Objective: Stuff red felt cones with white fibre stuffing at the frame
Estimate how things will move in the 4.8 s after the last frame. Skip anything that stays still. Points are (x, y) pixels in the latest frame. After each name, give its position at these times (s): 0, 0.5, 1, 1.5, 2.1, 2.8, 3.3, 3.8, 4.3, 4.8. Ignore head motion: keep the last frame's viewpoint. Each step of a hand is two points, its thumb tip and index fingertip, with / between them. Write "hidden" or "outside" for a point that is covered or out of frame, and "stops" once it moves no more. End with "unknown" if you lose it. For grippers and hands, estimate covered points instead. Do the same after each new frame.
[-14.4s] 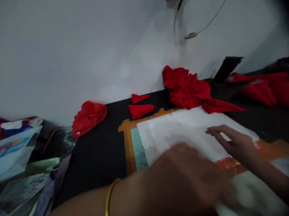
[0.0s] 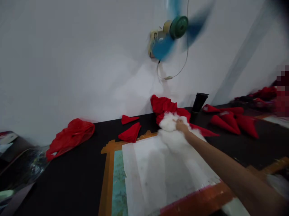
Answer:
red felt cone: (131, 133) (131, 133) (131, 133) (131, 133) (124, 132) (123, 163) (123, 163) (123, 163) (123, 163) (127, 164)
small tuft of white stuffing: hidden hidden hidden hidden hidden (153, 138) (152, 139) (140, 158) (145, 166) (152, 174)
right hand: (172, 126)/(172, 123) (177, 126)/(175, 113) (159, 134)/(158, 129) (172, 150)/(168, 144) (163, 133)/(159, 128) (159, 141)/(158, 142) (160, 139)/(155, 137) (146, 158)/(143, 155) (147, 169)/(148, 154) (158, 171)/(155, 170)

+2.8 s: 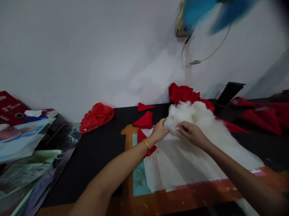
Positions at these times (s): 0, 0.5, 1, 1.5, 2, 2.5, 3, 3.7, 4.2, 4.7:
red felt cone: (145, 144) (145, 144) (145, 144) (145, 144) (151, 143) (151, 142) (151, 143) (154, 144) (151, 147) (150, 146)
small tuft of white stuffing: (171, 125) (169, 126) (159, 141) (163, 148) (169, 156) (168, 156) (164, 157) (153, 157) hidden hidden
left hand: (169, 131)/(166, 119) (167, 126)/(167, 128) (159, 138)/(157, 140) (160, 142)/(157, 147) (146, 155)/(149, 149) (144, 150)/(146, 151) (147, 154)/(147, 152) (147, 147)/(150, 146) (142, 145)/(143, 141) (150, 146)/(151, 142)
right hand: (178, 128)/(177, 129) (178, 127)/(171, 124) (164, 142)/(162, 139) (165, 151)/(166, 139) (176, 154)/(172, 153) (175, 153)/(171, 156) (167, 152)/(163, 153) (151, 159)/(147, 152) (154, 161)/(150, 159) (149, 153)/(144, 151)

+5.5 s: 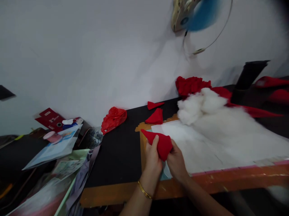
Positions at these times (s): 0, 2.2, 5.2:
red felt cone: (160, 143) (174, 165) (153, 136)
left hand: (158, 135)/(155, 134) (165, 142)/(162, 140) (166, 131)/(167, 126)
right hand: (161, 147)/(161, 140) (159, 155)/(146, 146) (215, 99)/(215, 94)

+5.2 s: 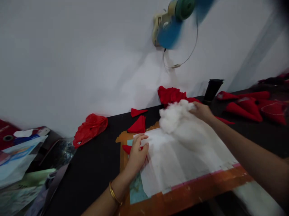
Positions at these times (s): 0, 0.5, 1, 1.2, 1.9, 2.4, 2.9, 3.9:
large mass of white fibre stuffing: (184, 122) (187, 124) (188, 127) (191, 127) stops
handful of white fibre stuffing: (186, 107) (207, 107) (237, 106) (233, 108) (160, 138) (162, 144) (152, 142) (162, 164)
left hand: (146, 143)/(148, 138) (174, 130)/(176, 120) (169, 124)/(169, 120) (176, 119)/(174, 113) (158, 149)/(154, 132) (153, 151)/(156, 149) (147, 141)/(147, 134) (154, 164)/(157, 152)

